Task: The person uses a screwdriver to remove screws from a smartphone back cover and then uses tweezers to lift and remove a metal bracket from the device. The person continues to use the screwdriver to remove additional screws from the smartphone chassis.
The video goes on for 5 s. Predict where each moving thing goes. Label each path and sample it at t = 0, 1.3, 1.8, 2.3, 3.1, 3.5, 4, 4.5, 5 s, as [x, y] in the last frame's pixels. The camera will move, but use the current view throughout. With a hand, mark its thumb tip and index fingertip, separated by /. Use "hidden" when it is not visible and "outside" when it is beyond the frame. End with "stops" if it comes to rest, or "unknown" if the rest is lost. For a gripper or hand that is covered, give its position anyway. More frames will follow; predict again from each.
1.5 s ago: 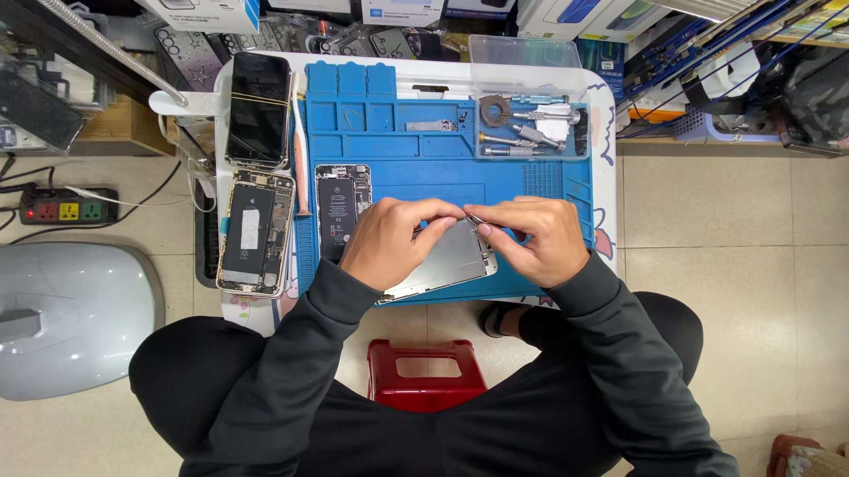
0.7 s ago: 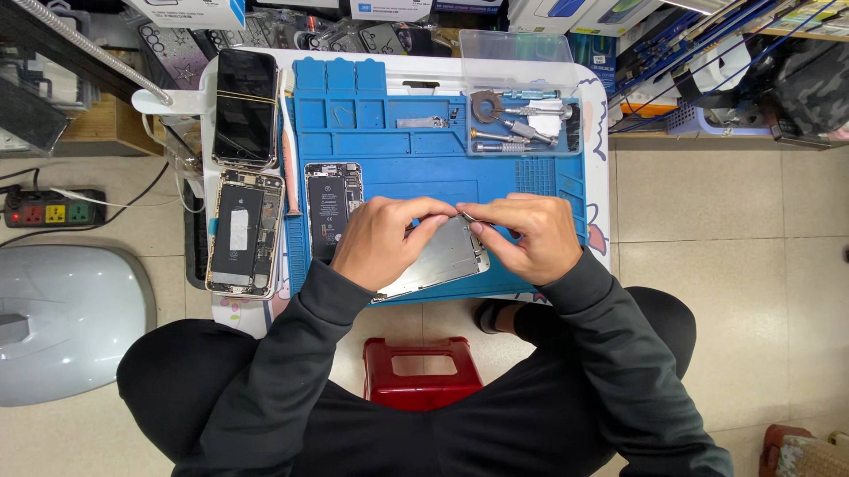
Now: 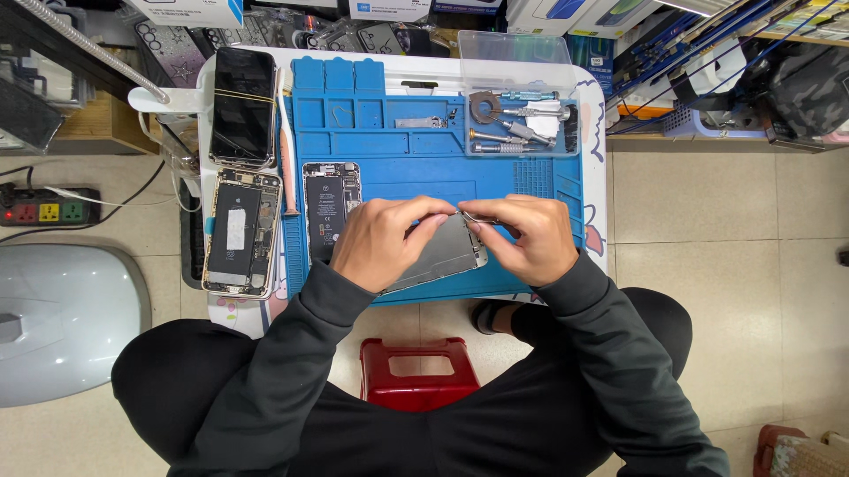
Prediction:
white phone screen assembly with metal backplate: [432, 254] [461, 217] stops
curved metal tweezers: [475, 217] [501, 191] [526, 204] stops
silver precision screwdriver: [525, 131] [525, 131] [530, 129] [539, 126] [515, 184] [509, 187] [505, 189] [505, 191] [487, 200]
left hand: [442, 214]/[454, 211] [459, 220]/[450, 221] [471, 213]/[455, 214] stops
right hand: [475, 217]/[463, 207] [504, 194]/[502, 190] [533, 131]/[535, 125] [533, 137]/[542, 120] [493, 195]/[501, 188] [489, 199]/[495, 190] [489, 201]/[493, 192] [484, 194]/[487, 192] [466, 193]/[484, 191]

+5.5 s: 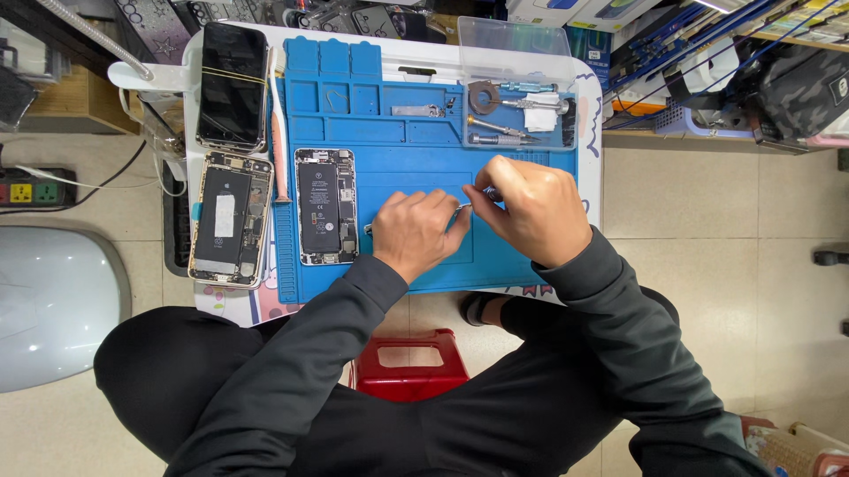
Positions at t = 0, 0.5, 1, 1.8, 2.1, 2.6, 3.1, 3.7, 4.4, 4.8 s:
curved metal tweezers: [523, 197] [523, 197] [523, 197] [523, 197] [523, 197] [523, 197] [523, 197] [523, 197] [512, 183] [522, 166]
silver precision screwdriver: [490, 193] [487, 197] [489, 194] [495, 194] [498, 193] [503, 189] [551, 142] [528, 122] stops
right hand: [474, 185]/[485, 189] [489, 201]/[490, 201] [478, 200]/[491, 192] [486, 198]/[491, 189] [490, 201]/[493, 189] [493, 201]/[497, 185] [519, 142]/[537, 134] [523, 125]/[523, 115] [523, 192]/[529, 190] [512, 175]/[514, 163]

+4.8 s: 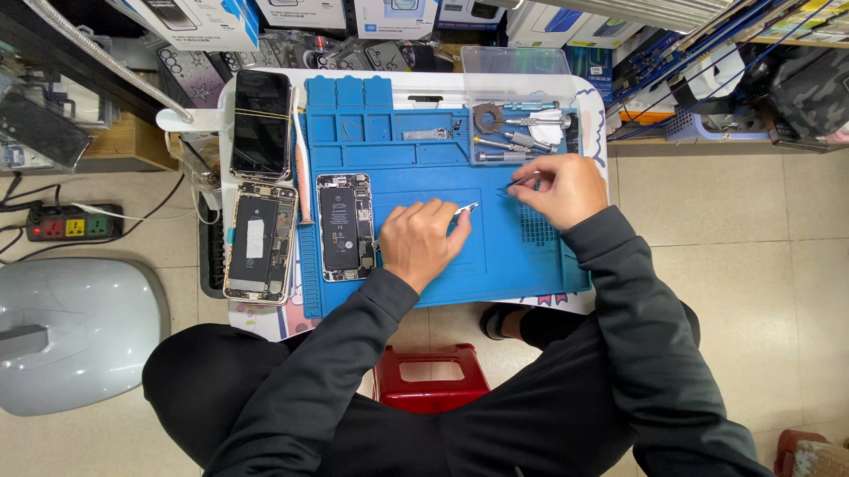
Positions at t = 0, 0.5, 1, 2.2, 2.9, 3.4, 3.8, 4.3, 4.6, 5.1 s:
white phone screen assembly with metal backplate: [460, 211] [460, 208] [460, 207] [458, 208] [457, 210] [456, 210] [456, 211] [456, 209] [466, 205] [445, 235]
curved metal tweezers: [525, 180] [528, 179] [507, 191] [503, 192] [457, 107] [413, 90] [470, 121] [491, 203] [521, 195] [521, 195]
left hand: [466, 216]/[453, 216] [465, 213]/[451, 214] [465, 213]/[453, 214] [466, 214]/[452, 214] [463, 215]/[449, 216] [461, 213]/[447, 216] [460, 214]/[448, 217] [448, 214]/[453, 211] [448, 214]/[460, 204] [428, 211]/[415, 171]
right hand: [518, 189]/[519, 178] [499, 191]/[494, 188] [487, 199]/[484, 199] [485, 198]/[483, 199] [446, 118]/[453, 120] [418, 102]/[420, 103] [470, 122]/[465, 118] [516, 202]/[504, 194] [537, 202]/[531, 179] [535, 206]/[530, 180]

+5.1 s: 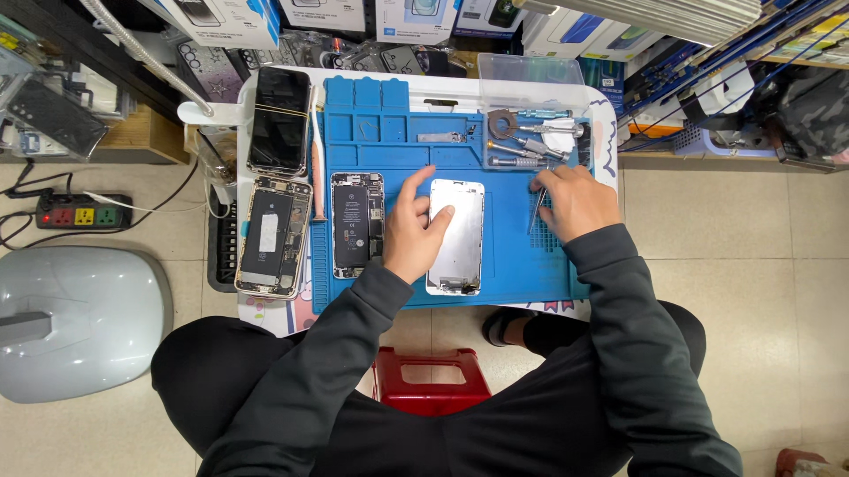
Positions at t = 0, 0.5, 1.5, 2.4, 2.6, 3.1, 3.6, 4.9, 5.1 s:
silver precision screwdriver: [537, 147] [537, 147] [549, 147] [508, 181] [504, 179] [474, 184] [468, 192] [450, 206] [455, 200]
left hand: [441, 213]/[429, 173] [451, 225]/[444, 196] [463, 241]/[443, 200] [456, 234]/[438, 200] [456, 234]/[438, 201] [456, 235]/[443, 200] [458, 235]/[446, 203] stops
right hand: [545, 212]/[541, 187] [559, 187]/[547, 165] [544, 153]/[549, 141] [496, 193]/[498, 184] [493, 192]/[494, 185] [462, 192]/[462, 185] [457, 198]/[457, 190] [454, 205]/[441, 198] [453, 204]/[450, 193]

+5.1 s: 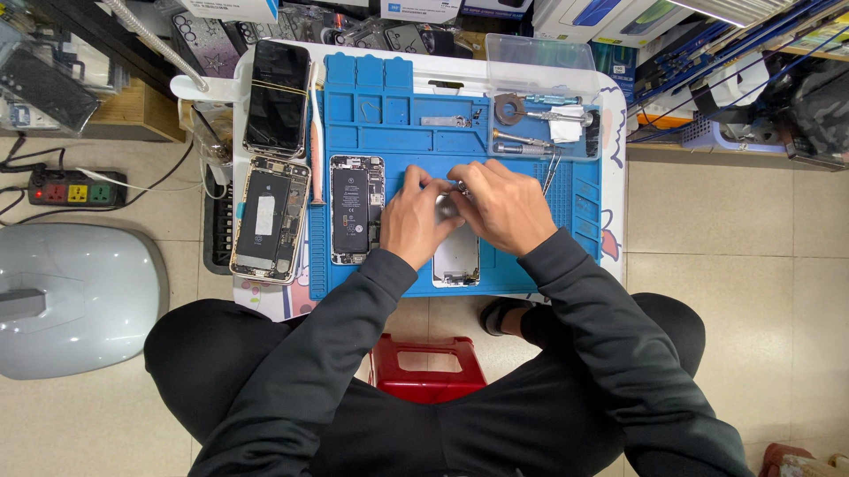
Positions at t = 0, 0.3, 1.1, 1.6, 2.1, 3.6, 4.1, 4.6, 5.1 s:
curved metal tweezers: [550, 174] [550, 174] [550, 174] [550, 174] [550, 174] [550, 174] [550, 174] [550, 174] [544, 192]
silver precision screwdriver: [459, 187] [453, 188] [456, 186] [455, 184] [455, 184] [560, 128] [558, 125] [549, 133] [547, 135]
left hand: [459, 223]/[447, 195] [460, 218]/[445, 198] [457, 223]/[447, 195] [459, 223]/[447, 195] [458, 223]/[446, 195] [457, 221]/[449, 194] [454, 220]/[445, 190] [482, 286]/[461, 207] [466, 286]/[467, 214]
right hand: [457, 190]/[454, 179] [452, 185]/[453, 179] [460, 188]/[460, 176] [461, 184]/[460, 175] [459, 183]/[457, 174] [555, 136]/[560, 117] [558, 135]/[556, 118] [552, 141]/[550, 128] [565, 182]/[550, 178]

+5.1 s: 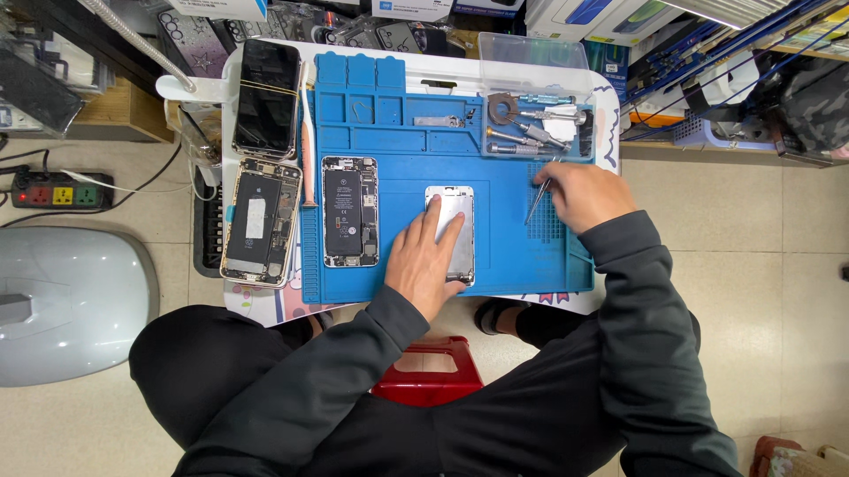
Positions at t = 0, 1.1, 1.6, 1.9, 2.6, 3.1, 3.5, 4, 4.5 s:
curved metal tweezers: [537, 199] [521, 178] [482, 179] [477, 183] [471, 189] [471, 189] [477, 189] [511, 213] [514, 205]
left hand: [459, 289]/[460, 216] [425, 266]/[433, 201] [442, 250]/[430, 199] [445, 250]/[431, 197] [444, 251]/[430, 197] [444, 250]/[430, 198] [442, 248]/[430, 198] [445, 201]/[438, 188] [439, 207]/[445, 195]
right hand: [558, 184]/[543, 181] [498, 180]/[496, 174] [466, 184]/[465, 179] [463, 184]/[463, 180] [462, 185]/[459, 180] [464, 187]/[460, 180] [465, 186]/[461, 181] [473, 199]/[468, 194] [474, 196]/[469, 192]

